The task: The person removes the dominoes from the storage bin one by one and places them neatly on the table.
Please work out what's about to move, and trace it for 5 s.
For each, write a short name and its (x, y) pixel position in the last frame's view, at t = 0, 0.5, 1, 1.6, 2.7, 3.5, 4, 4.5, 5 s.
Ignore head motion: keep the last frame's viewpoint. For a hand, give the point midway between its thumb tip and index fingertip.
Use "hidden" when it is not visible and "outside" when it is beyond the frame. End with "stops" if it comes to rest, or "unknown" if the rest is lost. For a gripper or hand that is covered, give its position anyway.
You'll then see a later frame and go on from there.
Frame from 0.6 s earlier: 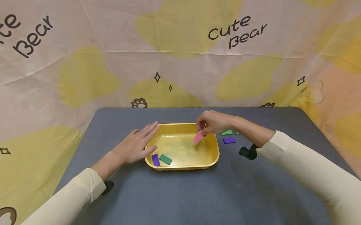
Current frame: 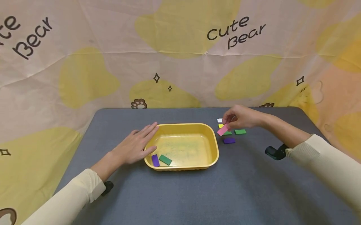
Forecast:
pink domino: (223, 130) (239, 131) (243, 138) stops
right hand: (223, 128) (239, 131) (243, 136) (244, 137) (243, 136) (203, 125) (183, 141) (175, 152) (169, 161)

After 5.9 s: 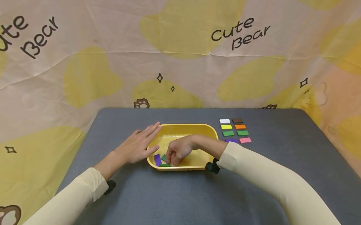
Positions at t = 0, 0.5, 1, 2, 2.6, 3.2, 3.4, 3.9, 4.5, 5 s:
green domino: (165, 165) (167, 166) (172, 163) (183, 158) (208, 147) (229, 144) (233, 147) (235, 151) stops
right hand: (168, 167) (169, 167) (168, 168) (186, 157) (211, 147) (232, 144) (236, 148) stops

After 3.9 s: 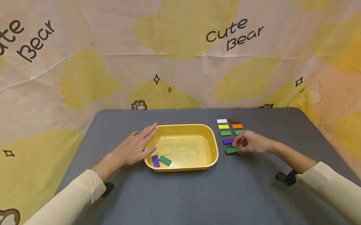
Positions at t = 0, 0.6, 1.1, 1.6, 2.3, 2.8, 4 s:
right hand: (234, 151) (233, 149) (234, 149) (233, 149) (230, 140) (206, 125) (172, 151)

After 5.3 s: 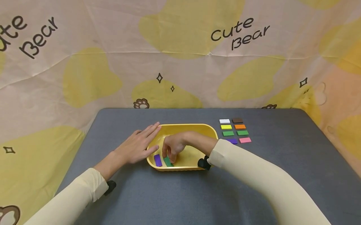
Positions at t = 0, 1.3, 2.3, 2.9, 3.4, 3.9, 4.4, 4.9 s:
green domino: (168, 162) (173, 166) (186, 154) (207, 141) (231, 137) (248, 144) (250, 148) (250, 148)
right hand: (165, 161) (174, 167) (182, 152) (201, 138) (226, 132) (244, 138) (245, 142) (247, 142)

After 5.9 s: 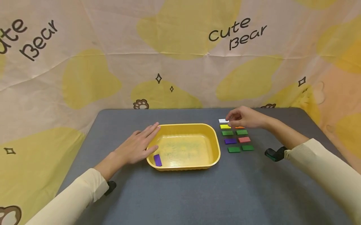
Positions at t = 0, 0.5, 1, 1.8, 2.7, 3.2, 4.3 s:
purple domino: (158, 160) (158, 160) (158, 160) (158, 160) (158, 160) (162, 162) (165, 161)
right hand: (226, 124) (192, 124) (175, 139) (166, 153) (159, 159) (161, 161) (163, 160)

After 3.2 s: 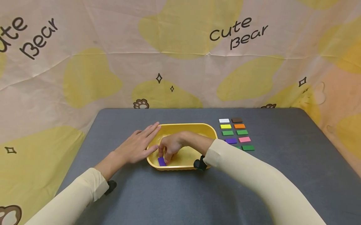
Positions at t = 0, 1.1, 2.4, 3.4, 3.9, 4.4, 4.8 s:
purple domino: (162, 161) (166, 161) (193, 140) (231, 145) (237, 154) (237, 158) (239, 159)
right hand: (161, 161) (163, 160) (195, 136) (234, 144) (241, 152) (242, 157) (243, 158)

